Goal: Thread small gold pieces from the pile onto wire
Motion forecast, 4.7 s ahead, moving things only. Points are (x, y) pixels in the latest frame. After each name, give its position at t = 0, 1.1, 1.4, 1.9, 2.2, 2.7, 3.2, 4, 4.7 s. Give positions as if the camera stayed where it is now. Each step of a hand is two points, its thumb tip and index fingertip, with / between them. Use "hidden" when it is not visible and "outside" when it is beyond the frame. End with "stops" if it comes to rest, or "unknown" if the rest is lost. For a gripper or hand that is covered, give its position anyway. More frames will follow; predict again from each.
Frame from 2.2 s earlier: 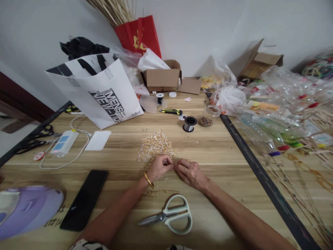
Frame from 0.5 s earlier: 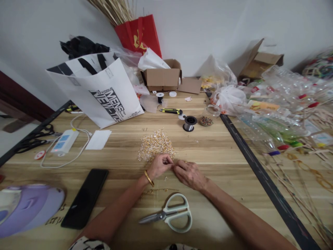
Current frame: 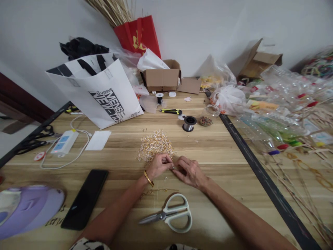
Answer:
left hand: (176, 166)/(172, 165) (175, 164)/(172, 165) (175, 166)/(172, 165) (173, 167)/(172, 166) (174, 166)/(172, 166) (175, 165)/(173, 166) (174, 163)/(175, 166) (174, 162)/(173, 163) (172, 157)/(169, 158)
right hand: (174, 170)/(176, 168) (175, 168)/(176, 168) (175, 169)/(175, 169) (176, 169)/(174, 169) (178, 164)/(176, 165) (176, 164)/(175, 165) (175, 164)/(175, 167) (176, 164)/(177, 168) (177, 166)/(178, 169)

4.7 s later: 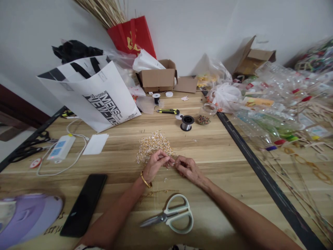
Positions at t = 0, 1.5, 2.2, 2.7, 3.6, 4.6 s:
left hand: (171, 157)/(168, 159) (172, 168)/(174, 167) (175, 167)/(174, 168) (174, 166)/(173, 166) stops
right hand: (177, 166)/(178, 169) (176, 168)/(175, 172) (176, 166)/(169, 160) (175, 166)/(174, 166) stops

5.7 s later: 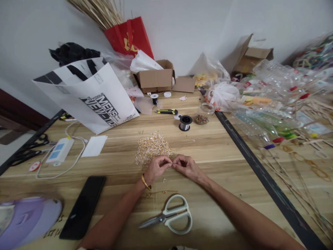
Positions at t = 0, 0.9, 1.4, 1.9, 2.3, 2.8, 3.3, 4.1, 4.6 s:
right hand: (173, 166)/(175, 167) (174, 163)/(176, 166) (173, 163)/(176, 166) (173, 163)/(176, 166) (173, 162)/(174, 163) (178, 162)/(175, 154) (176, 163)/(173, 162) (174, 163)/(173, 165) (175, 163)/(174, 165)

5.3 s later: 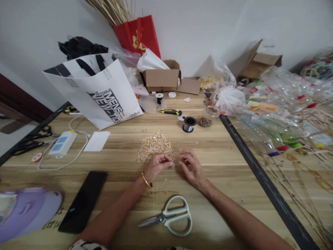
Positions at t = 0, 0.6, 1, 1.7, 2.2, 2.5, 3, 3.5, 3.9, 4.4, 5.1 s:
right hand: (180, 162)/(178, 159) (179, 167)/(174, 165) (177, 165)/(175, 166) (177, 165)/(176, 169) (178, 162)/(178, 166) (178, 163)/(178, 167) (177, 168)/(174, 167) (176, 169)/(173, 169) (176, 169)/(173, 169) (177, 167)/(175, 169) (177, 165)/(176, 168)

